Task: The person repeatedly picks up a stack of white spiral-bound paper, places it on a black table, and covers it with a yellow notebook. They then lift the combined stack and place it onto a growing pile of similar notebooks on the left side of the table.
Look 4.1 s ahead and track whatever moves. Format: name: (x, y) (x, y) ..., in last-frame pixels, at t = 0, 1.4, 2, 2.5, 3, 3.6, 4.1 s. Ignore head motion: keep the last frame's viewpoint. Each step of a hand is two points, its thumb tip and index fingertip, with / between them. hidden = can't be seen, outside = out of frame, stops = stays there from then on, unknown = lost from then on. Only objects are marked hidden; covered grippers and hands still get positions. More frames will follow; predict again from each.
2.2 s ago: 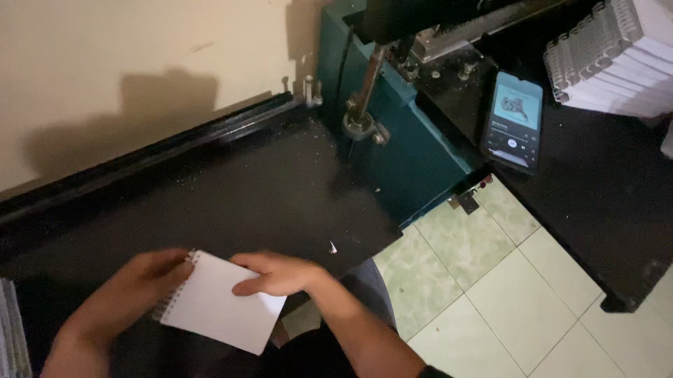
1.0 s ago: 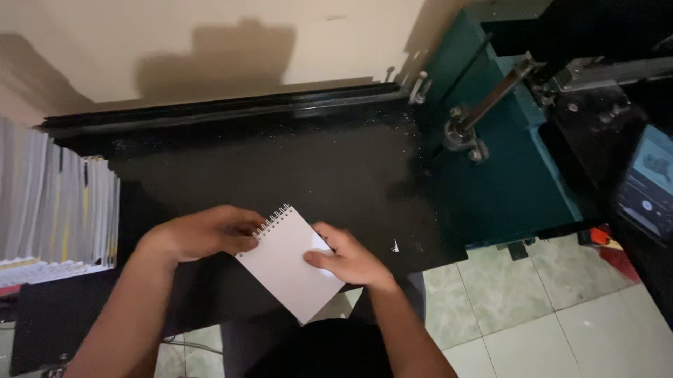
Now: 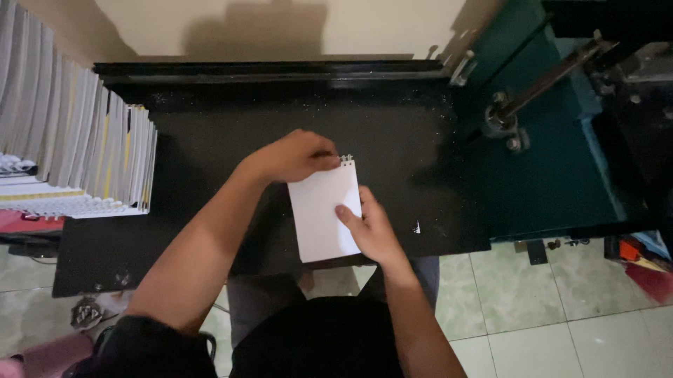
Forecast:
spiral notebook with yellow cover and white back: (326, 210) (336, 178) (324, 135) (318, 118) (319, 123) (319, 122) (327, 140)
left hand: (339, 165)/(331, 175) (328, 231)/(302, 187) (321, 184)/(313, 159) (315, 163)/(309, 137) (315, 165)/(309, 138) (320, 168)/(291, 119) (334, 192)/(318, 142)
right hand: (342, 213)/(343, 202) (338, 199)/(372, 160) (341, 180)/(344, 156) (339, 161)/(341, 138) (341, 163)/(345, 142) (340, 165)/(358, 131) (356, 166)/(361, 145)

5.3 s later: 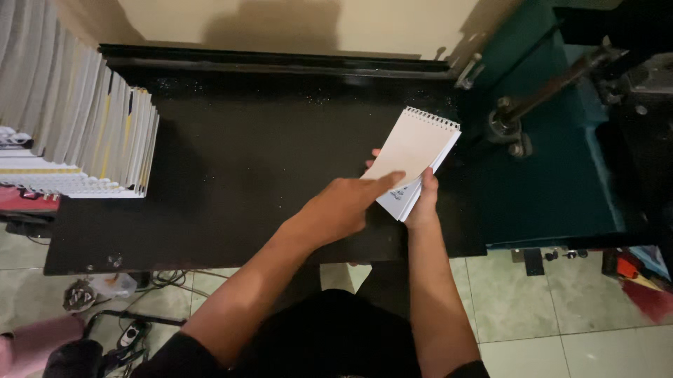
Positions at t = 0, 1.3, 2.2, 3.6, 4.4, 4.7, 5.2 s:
spiral notebook with yellow cover and white back: (414, 160) (345, 206) (319, 180) (303, 180) hidden outside outside
left hand: (368, 211)/(401, 181) (343, 194)/(362, 162) (326, 184)/(317, 157) (306, 162)/(286, 147) (84, 47)/outside outside outside
right hand: (435, 175)/(391, 151) (373, 194)/(335, 191) (341, 183)/(352, 163) (338, 183)/(345, 170) (329, 206)/(325, 192) stops

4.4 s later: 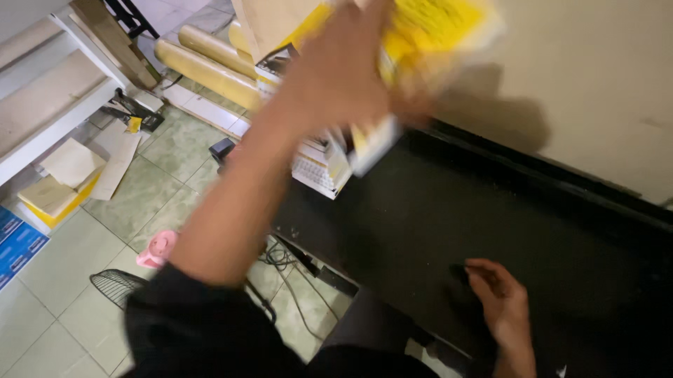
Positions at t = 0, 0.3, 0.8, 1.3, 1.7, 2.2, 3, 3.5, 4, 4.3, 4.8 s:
spiral notebook with yellow cover and white back: (410, 63) (337, 28) (342, 31) (351, 30) (277, 71) stops
spiral notebook with yellow cover and white back: hidden hidden hidden hidden hidden outside (606, 146) outside outside (519, 249) (435, 272)
left hand: (429, 110)/(389, 45) (363, 52)/(328, 27) (365, 63)/(316, 1) (366, 71)/(313, 5) (351, 79)/(301, 9) (424, 164)/(415, 136) (542, 189)/(525, 164) (575, 170)/(567, 140) outside (501, 242)/(489, 231) (446, 223)/(442, 234)
right hand: (468, 284)/(470, 269) (472, 281)/(473, 270) (474, 282)/(473, 271) (473, 279)/(472, 272) (435, 269)/(433, 258) (436, 164)/(449, 127) (588, 169)/(597, 158) outside outside (523, 261)/(542, 235) (450, 271)/(454, 250)

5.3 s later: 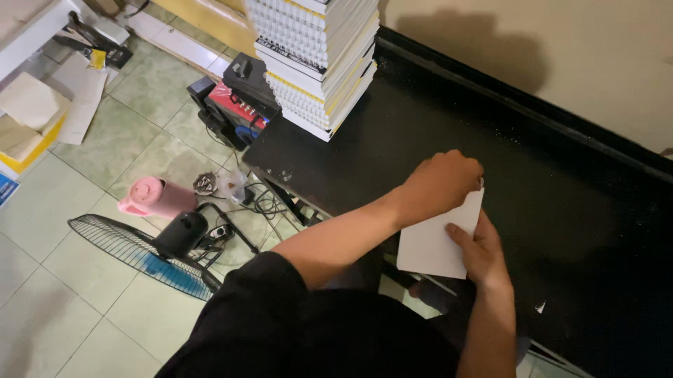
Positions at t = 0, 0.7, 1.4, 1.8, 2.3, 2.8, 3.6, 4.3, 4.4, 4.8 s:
spiral notebook with yellow cover and white back: (440, 229) (441, 229) (444, 229) (449, 226) (457, 216) (469, 177) (491, 147) (496, 140) stops
left hand: (465, 192)/(469, 186) (487, 193)/(489, 189) (459, 205)/(466, 191) (439, 200)/(449, 193) (457, 174)/(468, 160) (437, 227)/(448, 186) (457, 188)/(464, 164) (462, 176)/(471, 152) (463, 176)/(472, 153) (464, 177)/(474, 132)
right hand: (452, 230)/(456, 210) (452, 231)/(457, 217) (448, 234)/(452, 216) (455, 235)/(458, 221) (469, 234)/(480, 211) (462, 232)/(501, 194) (473, 198)/(497, 174) (477, 191)/(499, 162) (477, 191)/(499, 162) (477, 190)/(509, 158)

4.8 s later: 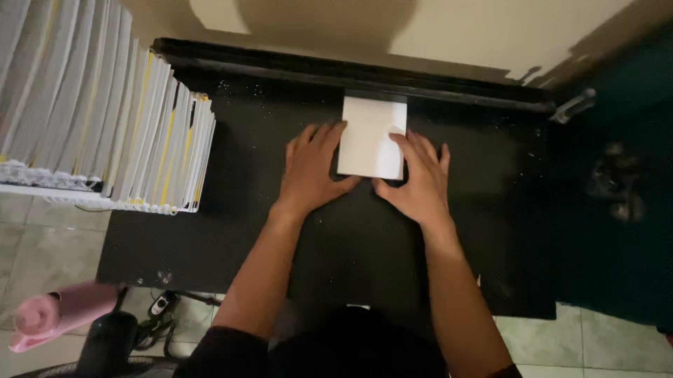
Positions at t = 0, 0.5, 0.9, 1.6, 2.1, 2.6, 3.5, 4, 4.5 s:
spiral notebook with yellow cover and white back: (372, 136) (386, 164) (450, 204) (454, 217) (460, 245) (439, 239) (411, 214) (405, 205) (403, 222)
left hand: (358, 182)/(348, 129) (376, 230)/(374, 169) (407, 267)/(453, 238) (402, 255)/(427, 243) (406, 163)/(443, 144) (454, 216)/(457, 188) (424, 232)/(415, 183) (411, 219)/(402, 196) (411, 233)/(405, 211)
right hand: (376, 189)/(393, 143) (410, 195)/(425, 156) (443, 245)/(447, 185) (444, 244)/(440, 185) (465, 268)/(421, 201) (450, 282)/(420, 214) (427, 226)/(453, 184) (420, 211)/(436, 190) (409, 220)/(419, 203)

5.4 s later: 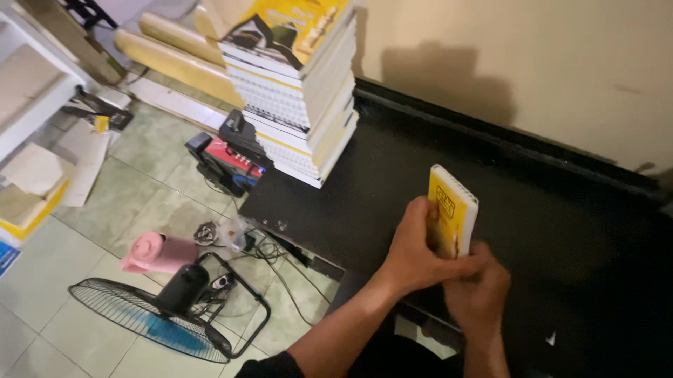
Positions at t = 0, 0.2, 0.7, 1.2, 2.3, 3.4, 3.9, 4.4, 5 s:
spiral notebook with yellow cover and white back: (450, 218) (435, 220) outside (304, 13) (297, 9) (297, 10) (301, 11) hidden hidden
left hand: (478, 265)/(439, 229) (453, 266)/(416, 224) (347, 16)/outside (348, 35)/outside (336, 32)/outside (336, 28)/outside (351, 42)/outside (420, 36)/(415, 41) outside
right hand: (447, 265)/(456, 271) (438, 306)/(433, 254) (453, 251)/(454, 247) (456, 253)/(456, 247) (457, 255)/(456, 248) (457, 255)/(456, 250) (453, 254)/(452, 247) (513, 253)/(516, 239) unknown

